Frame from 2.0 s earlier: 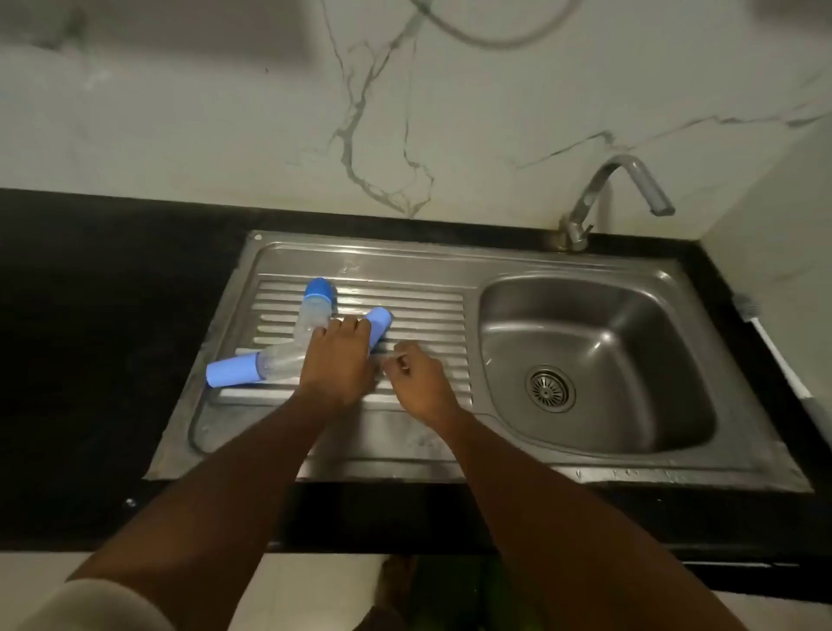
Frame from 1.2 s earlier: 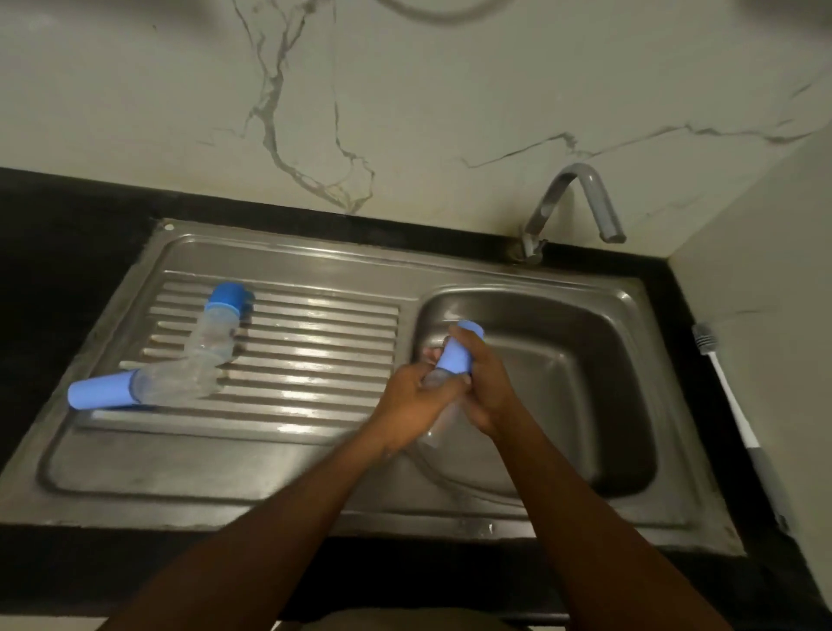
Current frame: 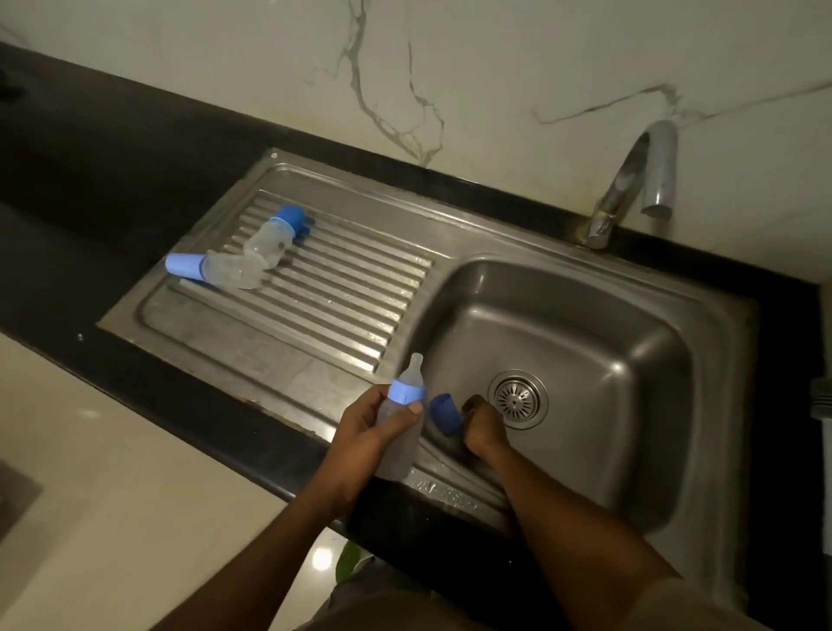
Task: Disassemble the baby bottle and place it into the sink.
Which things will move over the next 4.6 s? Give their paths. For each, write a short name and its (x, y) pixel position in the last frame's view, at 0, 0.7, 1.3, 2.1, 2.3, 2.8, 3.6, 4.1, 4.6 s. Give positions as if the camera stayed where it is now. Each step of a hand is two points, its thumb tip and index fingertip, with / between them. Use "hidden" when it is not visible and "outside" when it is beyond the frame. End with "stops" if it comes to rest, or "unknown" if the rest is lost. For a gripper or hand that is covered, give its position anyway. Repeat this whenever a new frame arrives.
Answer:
slim clear baby bottle: (398, 438) (401, 433) (411, 430) (455, 420) (446, 429) (494, 408) (524, 439) (536, 427) (523, 428)
periwinkle screw ring: (406, 393) (406, 386) (415, 386) (459, 378) (470, 376) (514, 373) (544, 396) (554, 389) (536, 388)
clear silicone nipple: (413, 368) (413, 363) (423, 363) (497, 359) (485, 362) (529, 361) (559, 374) (572, 366) (553, 366)
left hand: (423, 403)/(420, 394) (421, 398)/(419, 389) (428, 398)/(429, 395) (487, 422)/(492, 405) (478, 434)/(499, 404) (526, 433)/(511, 399) (561, 455)/(541, 450) (569, 450)/(561, 447) (559, 448)/(544, 443)
right hand: (469, 421)/(468, 413) (440, 416)/(450, 412) (466, 413)/(465, 398) (453, 365)/(447, 372) (438, 376)/(430, 377) (468, 364)/(481, 379) (506, 398)/(509, 400) (545, 394)/(520, 383) (533, 392)/(516, 384)

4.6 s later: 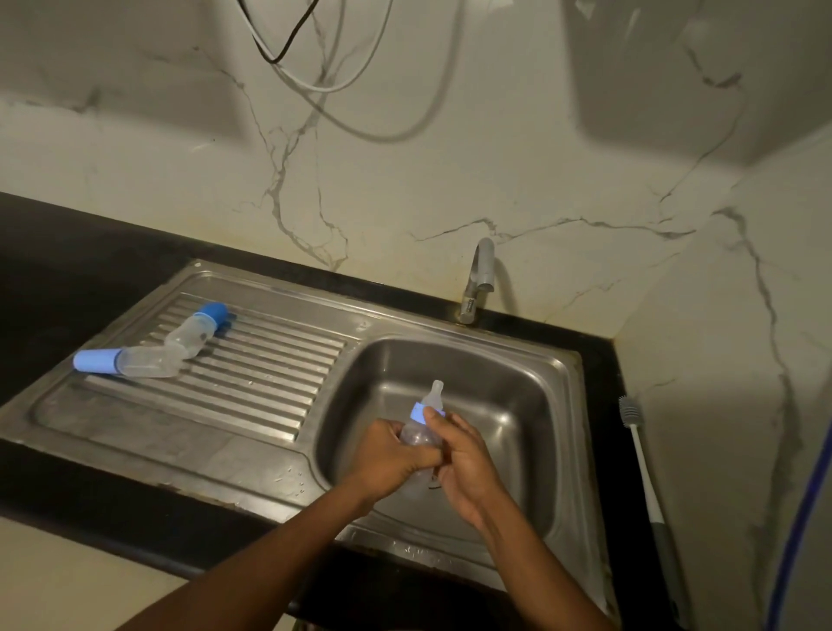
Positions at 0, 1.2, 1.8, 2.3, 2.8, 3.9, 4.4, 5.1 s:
slim clear baby bottle: (419, 446) (431, 447) (429, 455) (420, 461) (399, 500) stops
periwinkle screw ring: (425, 414) (425, 405) (419, 415) (376, 395) (354, 415) (417, 422) (427, 412) (435, 412)
clear silicone nipple: (434, 394) (416, 386) (412, 395) (367, 386) (338, 405) (429, 429) (431, 428) hidden
left hand: (446, 456)/(436, 457) (421, 402)/(431, 397) (427, 406)/(431, 394) (391, 400)/(387, 396) (355, 414)/(359, 412) (413, 413)/(424, 416) (423, 404)/(434, 402) (430, 401)/(438, 403)
right hand: (420, 411)/(413, 418) (428, 454)/(424, 433) (428, 464)/(420, 441) (410, 495)/(419, 449) (395, 514)/(391, 492) (427, 431)/(429, 419) (426, 429)/(431, 421) (446, 412)/(445, 407)

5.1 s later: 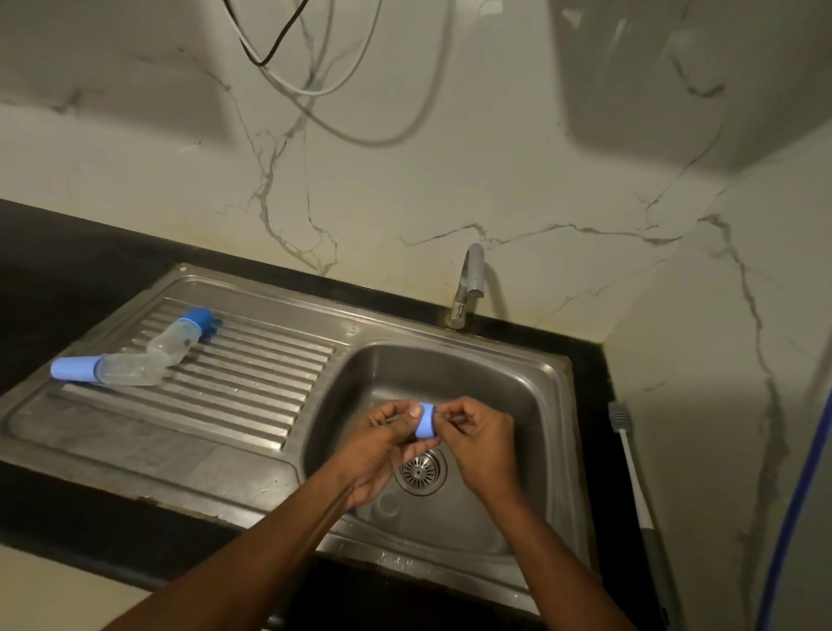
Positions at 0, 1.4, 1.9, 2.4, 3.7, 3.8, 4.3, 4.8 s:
periwinkle screw ring: (424, 420) (376, 477) (374, 491) stops
wide clear baby bottle: (173, 342) (173, 342) (173, 342) (173, 342) (178, 331) (182, 337) (288, 341) (389, 412)
blue domed bottle cap: (199, 319) (199, 319) (199, 319) (199, 319) (168, 306) (172, 307) (256, 288) (359, 358)
sky-blue screw ring: (190, 327) (190, 327) (190, 327) (190, 327) (186, 324) (190, 326) (298, 317) (386, 376)
left hand: (419, 409)/(428, 411) (362, 430)/(355, 435) (357, 464)/(345, 460) (346, 452)/(347, 442) (181, 336)/(163, 320) (189, 346)/(170, 345) (285, 362)/(282, 344) (407, 352)/(406, 365)
right hand: (436, 420)/(434, 415) (373, 494)/(374, 483) (389, 482)/(380, 482) (394, 482)/(383, 480) (196, 350)/(185, 347) (195, 354)/(188, 347) (274, 321)/(289, 330) (373, 387)/(354, 397)

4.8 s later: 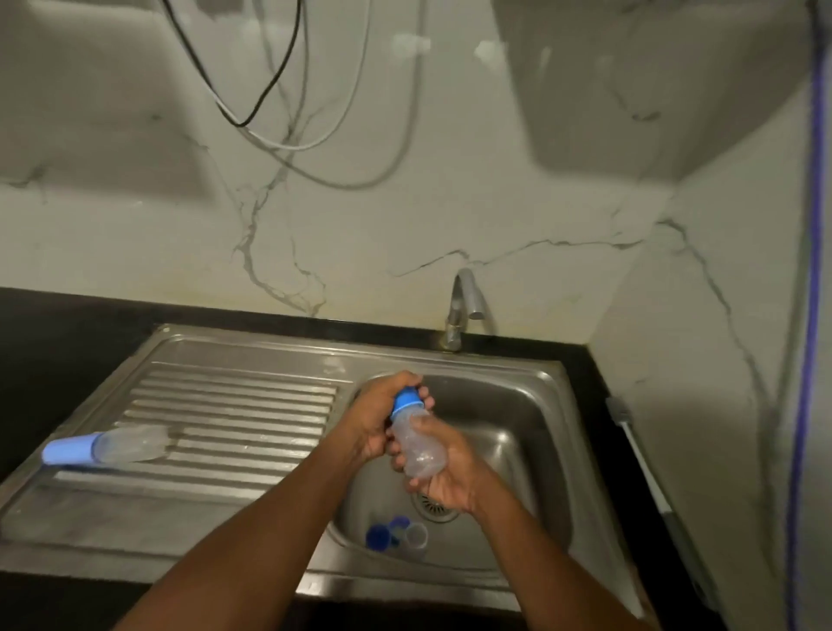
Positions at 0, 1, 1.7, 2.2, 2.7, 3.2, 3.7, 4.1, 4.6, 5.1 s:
wide clear baby bottle: (419, 444) (391, 472) (391, 463) (418, 457) (419, 467) (419, 461) (424, 454) (433, 452) (468, 462) (400, 433)
blue domed bottle cap: (407, 397) (286, 436) (407, 462) stops
sky-blue screw ring: (408, 409) (384, 441) (391, 425) (415, 414) (413, 433) (413, 427) (416, 421) (405, 416) (370, 437) (374, 453)
clear silicone nipple: hidden (378, 422) (388, 407) (405, 397) (407, 416) (406, 410) (408, 406) (392, 407) (374, 426) (359, 442)
left hand: (426, 382)/(427, 395) (300, 419)/(279, 444) (345, 403)/(337, 399) (410, 413)/(426, 413) (418, 443)/(424, 434) (415, 432)/(418, 422) (424, 424)/(424, 415) (406, 407)/(416, 410) (373, 428)/(381, 428) (377, 443)/(383, 442)
right hand: (403, 422)/(384, 435) (368, 472)/(376, 455) (374, 455)/(373, 449) (403, 450)/(390, 458) (398, 474)/(399, 458) (400, 471)/(400, 457) (407, 472)/(408, 456) (411, 464)/(419, 438) (450, 483)/(464, 458) (393, 456)/(400, 432)

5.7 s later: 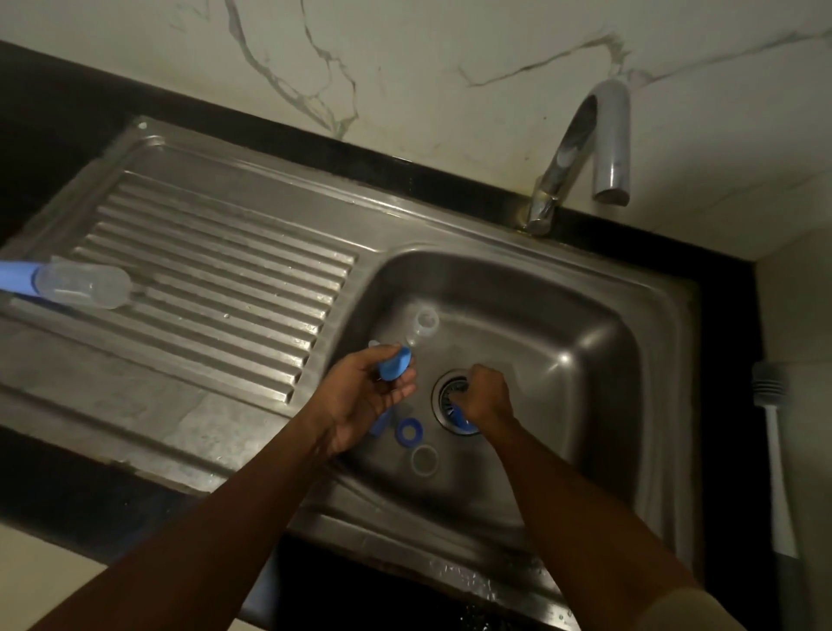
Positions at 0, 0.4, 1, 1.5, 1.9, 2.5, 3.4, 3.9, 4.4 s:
blue domed bottle cap: (462, 418) (450, 315) stops
sky-blue screw ring: (395, 363) (389, 373) (406, 367) (444, 402) (456, 417) (474, 411) (450, 385) (465, 347) (458, 346)
clear silicone nipple: (377, 347) (369, 356) (419, 380) (472, 406) hidden hidden hidden (430, 373) (431, 370)
left hand: (399, 353)/(410, 352) (393, 362)/(405, 361) (407, 354)/(418, 357) (447, 384)/(465, 385) (464, 416)/(477, 402) (477, 418)/(496, 396) (440, 395)/(447, 400) (431, 373)/(433, 374) (439, 366)/(433, 367)
right hand: (454, 394)/(470, 386) (474, 305)/(474, 319) (475, 355)/(473, 345) (455, 416)/(461, 396) (460, 436)/(459, 421) (477, 410)/(492, 412) (449, 403)/(458, 401) (463, 366)/(470, 347) (456, 369)/(462, 362)

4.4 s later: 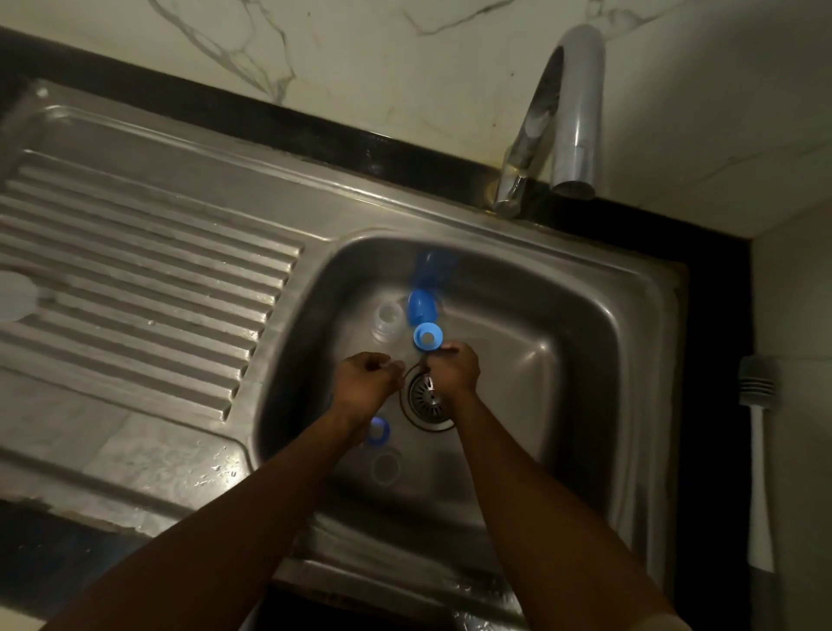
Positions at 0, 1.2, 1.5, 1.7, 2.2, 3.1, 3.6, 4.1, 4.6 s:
clear baby bottle with periwinkle ring: (13, 297) (13, 297) (13, 297) (13, 297) outside (266, 368) (457, 413) (478, 412) (439, 430)
periwinkle bottle cap: outside outside outside outside outside (160, 319) (427, 351) (450, 394) (453, 392)
left hand: (402, 365)/(396, 365) (388, 387)/(392, 369) (339, 407)/(347, 389) (301, 408)/(306, 394) outside (124, 303)/(171, 294) (472, 361)/(465, 380) (492, 393)/(503, 405) (491, 427)/(481, 399)
right hand: (425, 362)/(433, 354) (414, 377)/(407, 378) (410, 391)/(404, 390) (381, 382)/(378, 389) (32, 296)/(40, 251) (185, 384)/(120, 427) (433, 492)/(438, 477) (467, 481)/(477, 429) (448, 461)/(456, 421)

